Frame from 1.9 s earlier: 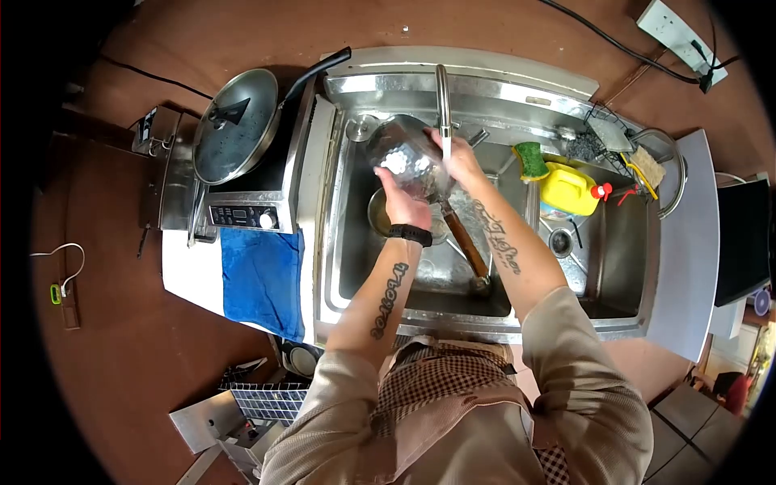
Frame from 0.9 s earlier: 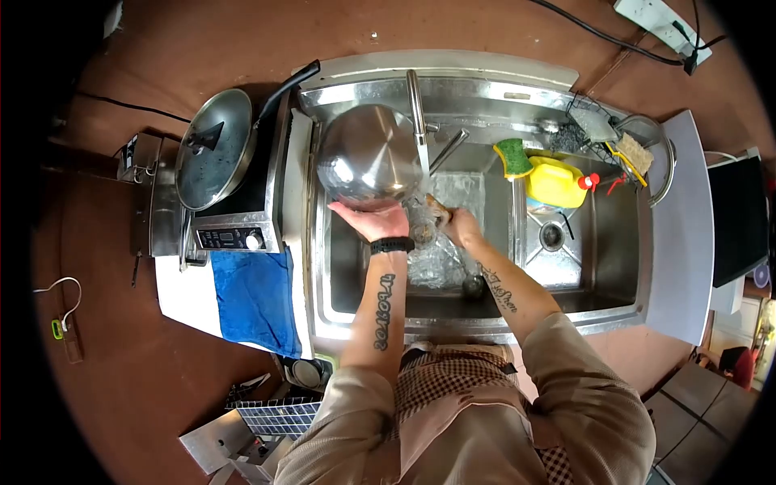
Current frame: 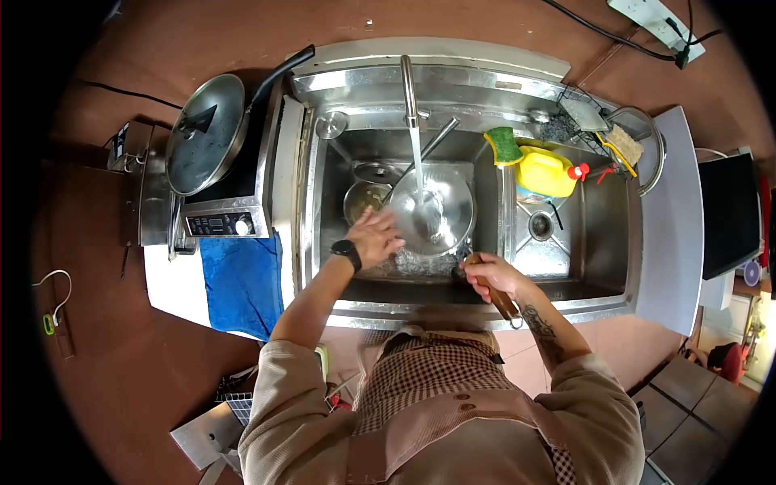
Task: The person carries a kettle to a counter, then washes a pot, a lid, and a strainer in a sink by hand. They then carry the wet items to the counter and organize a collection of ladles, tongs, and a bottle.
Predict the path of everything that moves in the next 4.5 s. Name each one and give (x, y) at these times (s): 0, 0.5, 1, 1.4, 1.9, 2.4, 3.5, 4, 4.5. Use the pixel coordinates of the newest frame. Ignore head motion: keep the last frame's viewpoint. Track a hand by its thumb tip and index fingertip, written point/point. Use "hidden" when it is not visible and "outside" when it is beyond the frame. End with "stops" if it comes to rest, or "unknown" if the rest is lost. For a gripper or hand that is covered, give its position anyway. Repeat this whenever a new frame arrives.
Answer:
steel saucepan with wooden handle: (432, 212) (429, 224) (452, 214) (456, 232) (326, 230) (189, 306) hidden hidden (228, 263)
small steel ladle: (460, 271) (460, 271) (460, 271) (460, 271) (460, 271) (460, 271) hidden hidden (414, 214)
left hand: (401, 245)/(399, 225) (393, 246)/(380, 213) (407, 192)/(415, 197) (402, 214)/(419, 212) (305, 292)/(334, 276) (244, 344)/(241, 341) (317, 295)/(316, 288) (398, 215)/(397, 217) (416, 241)/(423, 245)
right hand: (464, 267)/(467, 270) (474, 281)/(471, 280) (496, 279)/(501, 257) (512, 287)/(518, 274) (386, 302)/(392, 283) (274, 343)/(272, 331) (429, 238)/(428, 241) (416, 205)/(422, 198) (430, 185)/(427, 189)

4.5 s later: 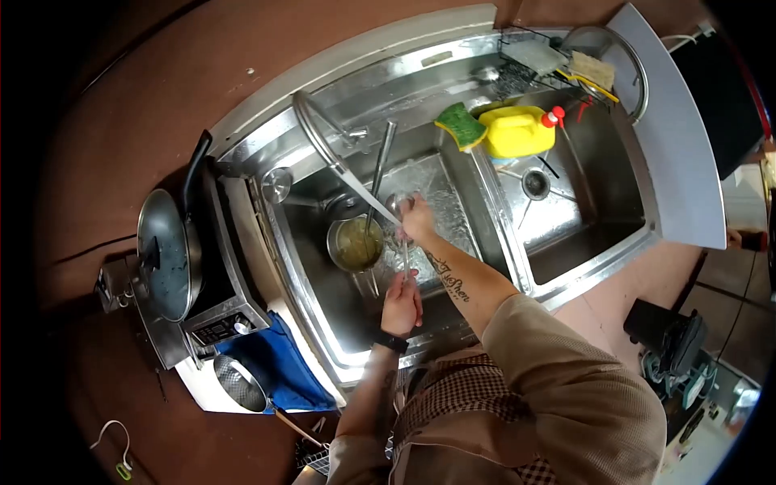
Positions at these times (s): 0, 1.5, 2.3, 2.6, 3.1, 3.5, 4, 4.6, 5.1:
small steel ladle: (403, 230) hidden (376, 213) (364, 222) (367, 224) (365, 223) (360, 214) (373, 204) (370, 220)
left hand: (410, 278)/(419, 276) (370, 196)/(386, 199) (361, 209)/(366, 203) (339, 202)/(351, 200) (345, 205)/(355, 203) (342, 205)/(353, 204) (342, 202)/(353, 198) (362, 206)/(376, 200) (353, 212)/(364, 211)
right hand: (402, 203)/(401, 208) (407, 230)/(406, 228) (422, 249)/(423, 249) (436, 258)/(437, 260) (441, 264)/(441, 265) (441, 262)/(440, 263) (428, 247)/(430, 250) (407, 231)/(407, 232) (418, 251)/(419, 250)

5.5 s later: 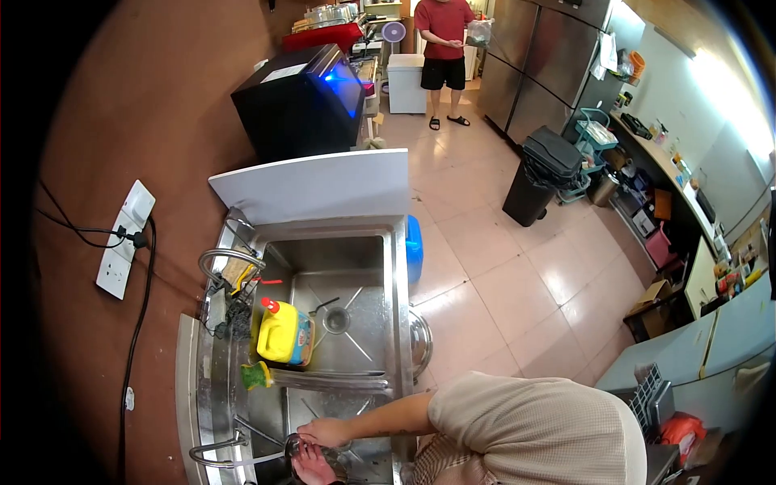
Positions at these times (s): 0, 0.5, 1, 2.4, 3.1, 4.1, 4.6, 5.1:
small steel ladle: (293, 447) (287, 458) (287, 453) hidden (298, 452) (311, 467) outside outside
left hand: (289, 456)/(293, 444) (279, 458)/(283, 448) (291, 456)/(278, 454) (295, 449)/(299, 439) (307, 443)/(313, 440) (314, 467)/(319, 461) outside/(335, 482) outside
right hand: (301, 439)/(307, 441) (296, 454)/(298, 457) (306, 443)/(314, 443) (308, 454)/(310, 452) (335, 448)/(342, 447) (363, 470)/(365, 468) (373, 453)/(370, 451) outside

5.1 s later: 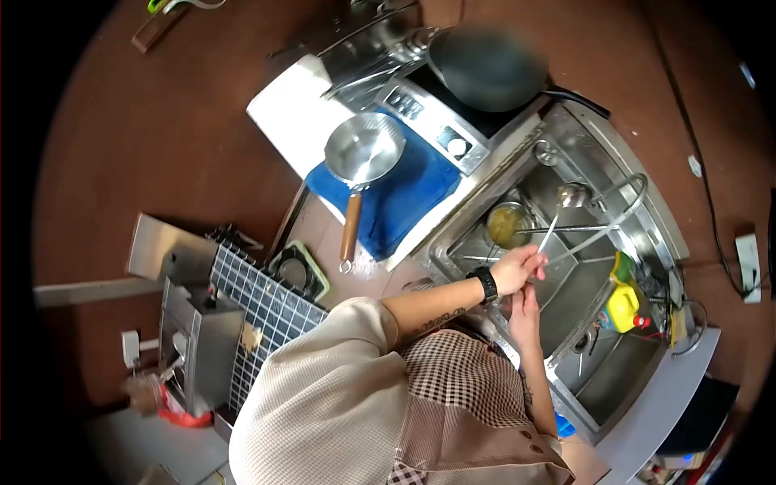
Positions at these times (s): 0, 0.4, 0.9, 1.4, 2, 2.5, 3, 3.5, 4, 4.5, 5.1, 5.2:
small steel ladle: (561, 212) (357, 153) (349, 158) (342, 158) stops
metal tongs: hidden hidden hidden (543, 256) (572, 258) (591, 274) (583, 265) (596, 300) (571, 293) (592, 274) (536, 264) (534, 258)
green and yellow sponge: (623, 268) (623, 268) (623, 268) (623, 268) (623, 266) (586, 267) (605, 270) (592, 288) (600, 283) (557, 268) (540, 253) (522, 256)
left hand: (539, 257)/(543, 264) (346, 181)/(344, 184) (361, 175)/(358, 165) (520, 263)/(515, 262) (576, 258)/(569, 266) (582, 282)/(574, 281) (561, 282)/(556, 279) (570, 309)/(581, 298) (541, 295)/(547, 286) (553, 295)/(559, 279) (521, 275)/(522, 269) (521, 274)/(521, 274)
right hand: (518, 289)/(518, 283) (575, 259)/(576, 254) (518, 235)/(522, 236) (537, 274)/(535, 272) (620, 270)/(632, 269) (597, 272)/(592, 265) (605, 277)/(606, 276) (606, 299)/(595, 293) (617, 292)/(609, 285) (568, 276)/(561, 272) (552, 265)/(552, 254) (533, 268)/(533, 255)

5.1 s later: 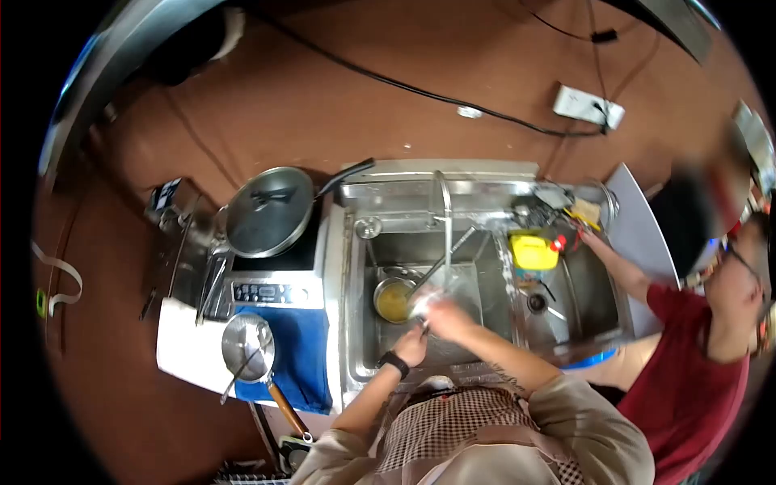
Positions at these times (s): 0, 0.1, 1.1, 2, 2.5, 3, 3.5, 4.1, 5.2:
metal tongs: (426, 318) (422, 314) (444, 282) (432, 239) (441, 253) (434, 260) (435, 261) (439, 245) (445, 255)
green and yellow sponge: (426, 303) (415, 320) (494, 226) stops
left hand: (422, 336)/(420, 330) (424, 334)/(426, 332) (449, 306)/(447, 305) (445, 243)/(446, 243) (458, 248)/(460, 250) (446, 240)/(447, 243) (452, 239)/(453, 240) (451, 235)/(443, 226) (458, 254)/(453, 245)
right hand: (435, 307)/(428, 300) (424, 324)/(415, 317) (439, 248)/(439, 257) (446, 243)/(447, 239) (455, 277)/(458, 258) (448, 287)/(450, 286) (450, 287)/(452, 287) (438, 250)/(436, 249) (444, 265)/(441, 265)

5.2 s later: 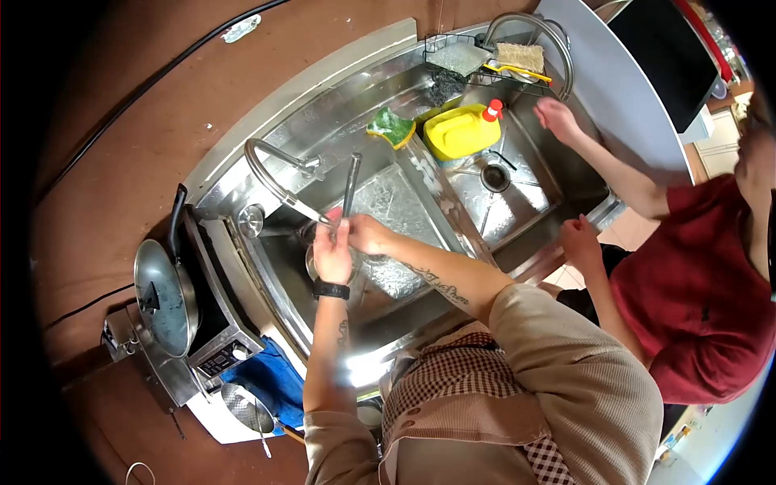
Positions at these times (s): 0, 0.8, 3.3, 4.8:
metal tongs: (333, 226) (366, 268) hidden (266, 431)
left hand: (346, 222)/(336, 208) (377, 304)/(349, 283) (345, 380)/(339, 374) (371, 388)/(369, 385)
right hand: (341, 236)/(340, 232) (361, 261)/(371, 269) (545, 73)/(544, 68) (520, 101)/(517, 95)

